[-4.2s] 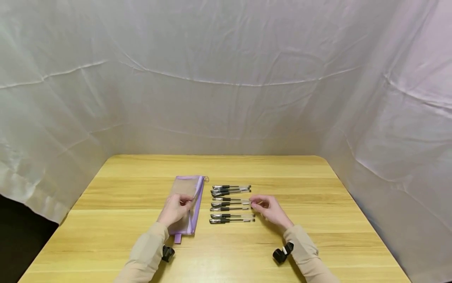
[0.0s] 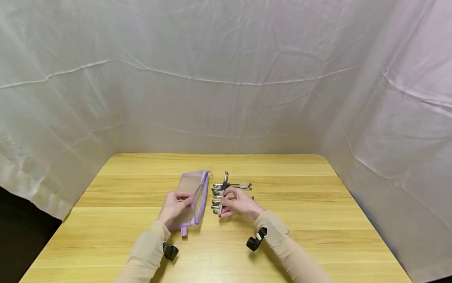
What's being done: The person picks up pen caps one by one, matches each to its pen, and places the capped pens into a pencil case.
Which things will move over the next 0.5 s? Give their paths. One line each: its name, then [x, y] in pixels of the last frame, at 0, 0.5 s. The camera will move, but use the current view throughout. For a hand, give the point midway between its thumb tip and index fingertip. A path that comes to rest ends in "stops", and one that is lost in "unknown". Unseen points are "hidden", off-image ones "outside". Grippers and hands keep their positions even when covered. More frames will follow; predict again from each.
black capped gel pen: [223, 194] [209, 197]
right hand: [221, 200] [207, 200]

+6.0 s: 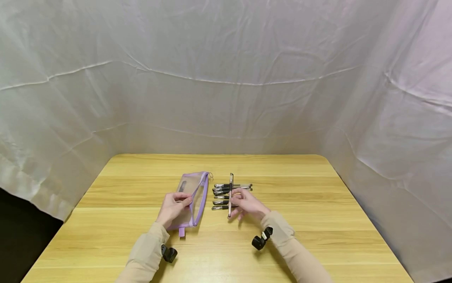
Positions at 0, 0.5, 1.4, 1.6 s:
black capped gel pen: [230, 196] [220, 195] [192, 201] [192, 201]
right hand: [231, 199] [220, 197] [230, 200] [240, 204]

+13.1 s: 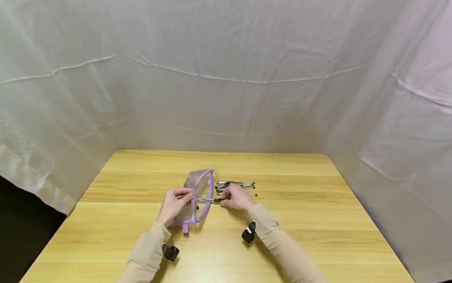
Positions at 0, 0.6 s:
black capped gel pen: [213, 200] [214, 190]
right hand: [222, 202] [220, 186]

